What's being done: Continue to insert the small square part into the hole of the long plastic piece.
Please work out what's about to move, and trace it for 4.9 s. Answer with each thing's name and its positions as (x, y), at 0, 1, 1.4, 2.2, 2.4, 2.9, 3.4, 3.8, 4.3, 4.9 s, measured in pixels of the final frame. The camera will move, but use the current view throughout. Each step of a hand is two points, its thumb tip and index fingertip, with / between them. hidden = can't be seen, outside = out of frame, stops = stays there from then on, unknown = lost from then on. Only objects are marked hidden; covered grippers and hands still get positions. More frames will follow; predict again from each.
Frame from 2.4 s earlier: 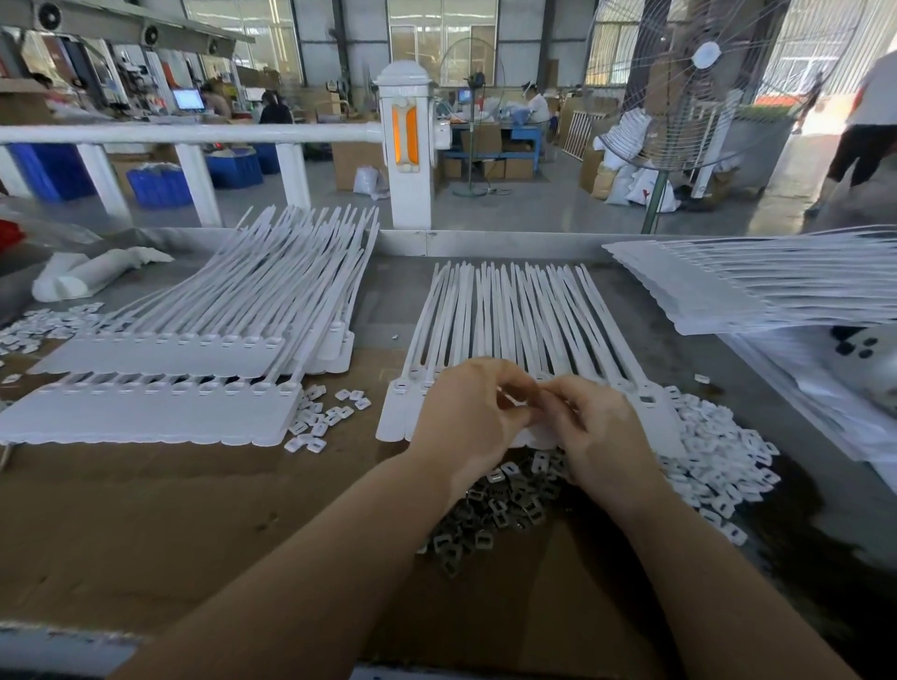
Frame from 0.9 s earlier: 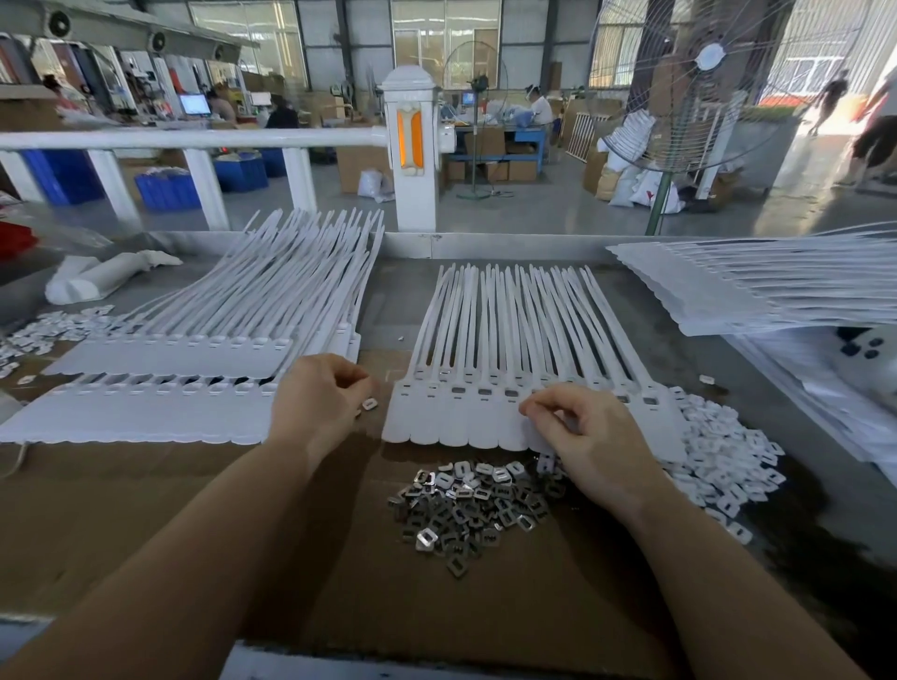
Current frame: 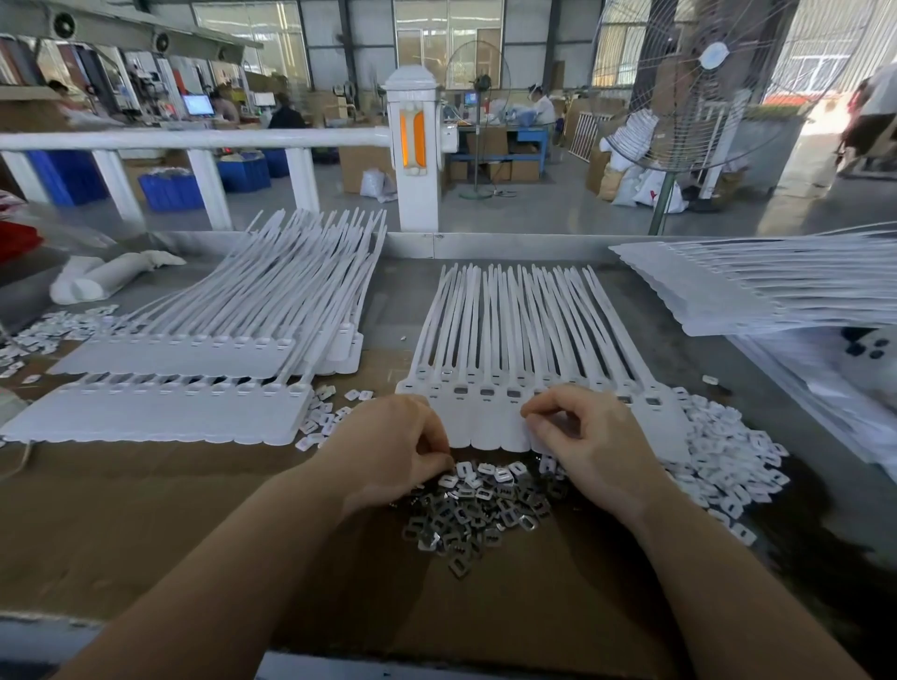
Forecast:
small white square insert: hidden hidden hidden (459, 422) (472, 404) (471, 399) (454, 379) (461, 387) stops
left hand: (462, 453)/(457, 452) (401, 456)/(414, 445) (347, 413)/(355, 406) (461, 433)/(461, 424) (472, 413)/(474, 397) (472, 409)/(469, 392) (452, 371)/(456, 374) (457, 380)/(459, 378) (462, 382)/(447, 374) (491, 445)/(497, 442)

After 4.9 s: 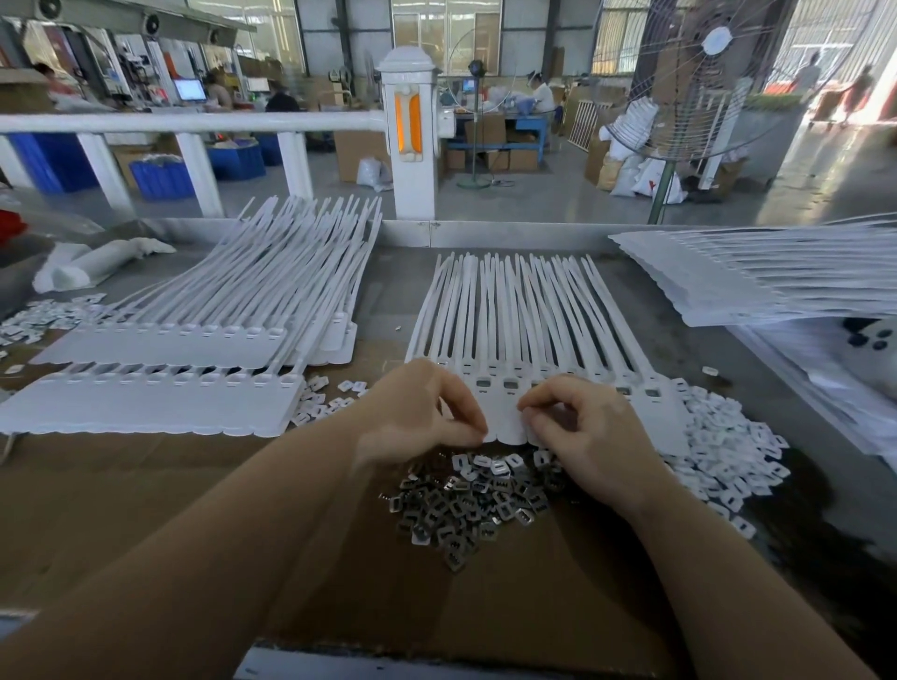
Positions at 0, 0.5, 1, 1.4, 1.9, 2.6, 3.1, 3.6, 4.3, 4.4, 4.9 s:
small white square insert: hidden (487, 455) (483, 437) (483, 430) (504, 428) (507, 431) (458, 366) (482, 381) (483, 379) (483, 376) (487, 372)
left hand: (487, 437)/(493, 434) (490, 447)/(496, 446) (484, 422)/(487, 430) (487, 417)/(487, 426) (504, 413)/(500, 421) (515, 430)/(511, 431) (460, 359)/(462, 364) (484, 372)/(484, 373) (484, 370)/(478, 368) (481, 369)/(477, 368) (488, 365)/(481, 368)
right hand: (526, 411)/(515, 410) (526, 411)/(515, 410) (526, 412)/(515, 410) (526, 413)/(514, 411) (507, 429)/(501, 424) (504, 425)/(506, 429) (520, 410)/(517, 411) (518, 417)/(517, 417) stops

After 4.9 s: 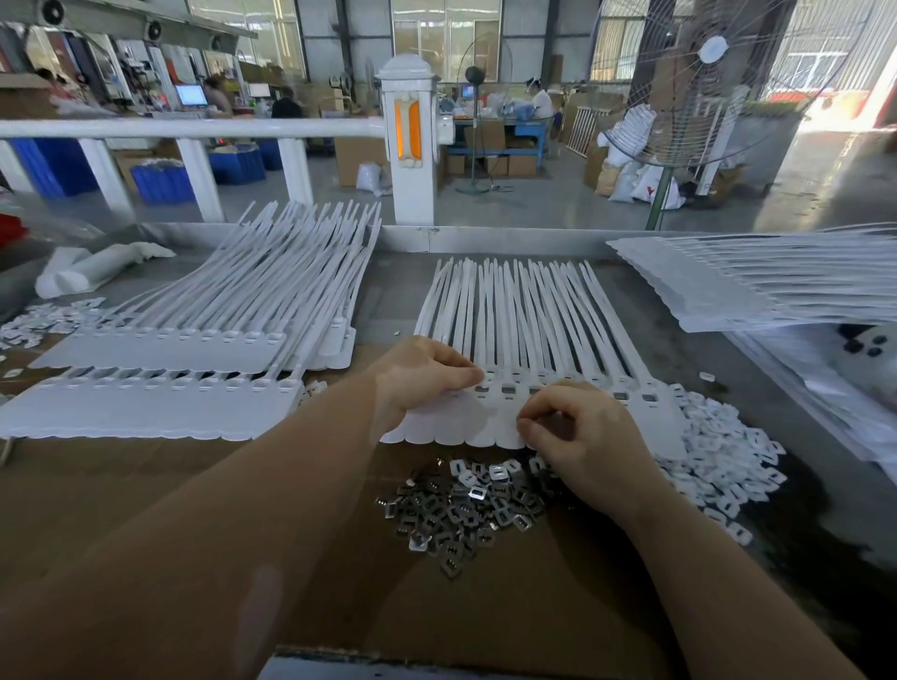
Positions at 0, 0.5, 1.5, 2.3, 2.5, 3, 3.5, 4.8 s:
small white square insert: (485, 377) (487, 377) (520, 370) (366, 406) (368, 411) hidden hidden hidden
left hand: (486, 370)/(479, 373) (487, 369)/(481, 376) (508, 367)/(507, 372) (364, 392)/(359, 404) (360, 388)/(359, 395) (486, 477)/(480, 463) (450, 425)/(443, 416) (463, 441)/(472, 448)

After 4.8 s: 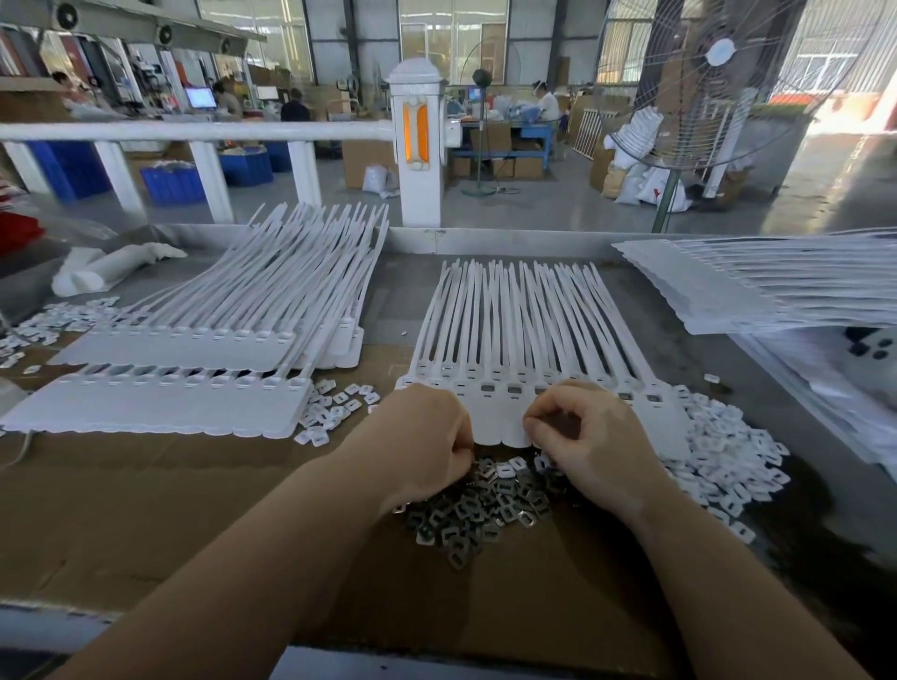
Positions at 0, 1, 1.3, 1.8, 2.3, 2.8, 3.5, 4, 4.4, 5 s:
small white square insert: hidden hidden hidden hidden (517, 464) (517, 464) (508, 402) (518, 385) (508, 378) (515, 377)
left hand: (469, 439)/(477, 446) (491, 369)/(493, 372) (490, 370)/(490, 373) (489, 380)/(491, 378) (488, 388)/(497, 386) (523, 470)/(520, 458) (505, 410)/(515, 395) (516, 402)/(519, 380) (509, 391)/(509, 375) (512, 369)/(518, 371)
right hand: (523, 421)/(522, 427) (552, 399)/(551, 401) stops

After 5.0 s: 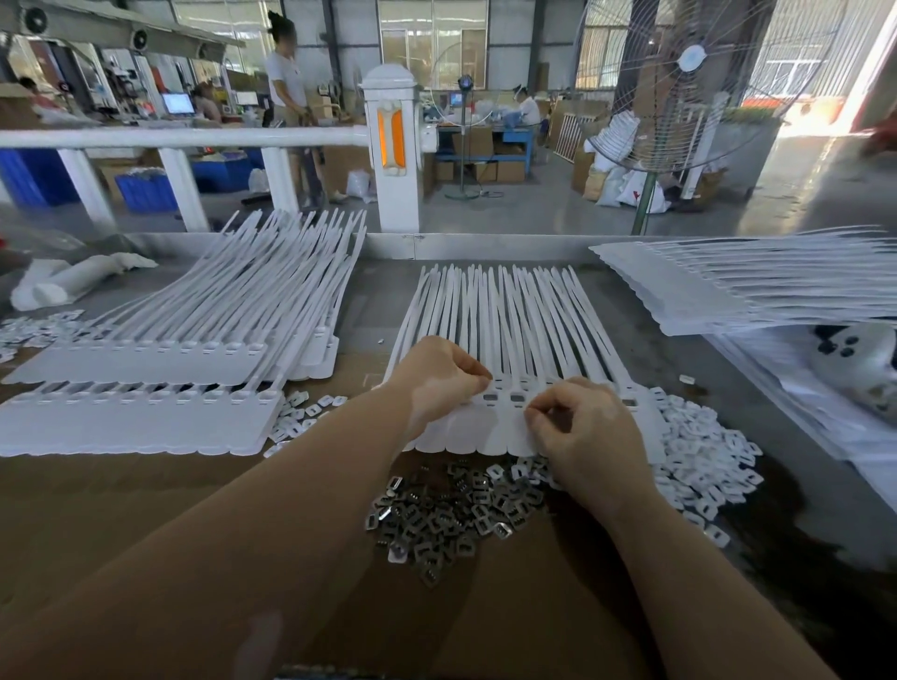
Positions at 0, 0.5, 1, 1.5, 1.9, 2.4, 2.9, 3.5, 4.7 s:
small white square insert: hidden hidden hidden hidden hidden hidden (501, 468) (480, 415) (491, 389)
left hand: (488, 376)/(494, 378) (492, 382)/(493, 386) (492, 389)/(497, 386) (488, 393)/(476, 379) (483, 384)/(482, 381) (505, 412)/(506, 408) (502, 467)/(516, 457) (479, 410)/(489, 405) (484, 390)/(490, 386)

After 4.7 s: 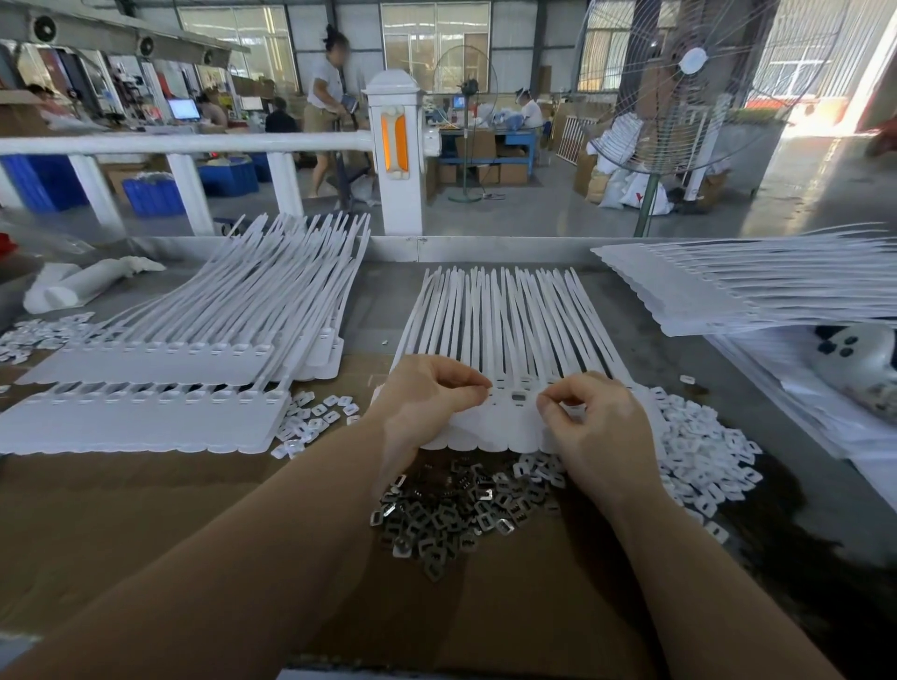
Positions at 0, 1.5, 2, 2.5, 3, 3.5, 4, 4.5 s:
small white square insert: (493, 388) (519, 394) stops
small white square insert: (401, 550) (401, 550) (401, 550) (401, 550) (413, 531) (473, 420) (423, 406) hidden
left hand: (486, 389)/(492, 385) (513, 382)/(518, 380) (455, 498)/(461, 491) (427, 501)/(437, 498) (431, 526)/(430, 523) (471, 427)/(478, 423) (428, 413)/(427, 411) (302, 414)/(311, 416)

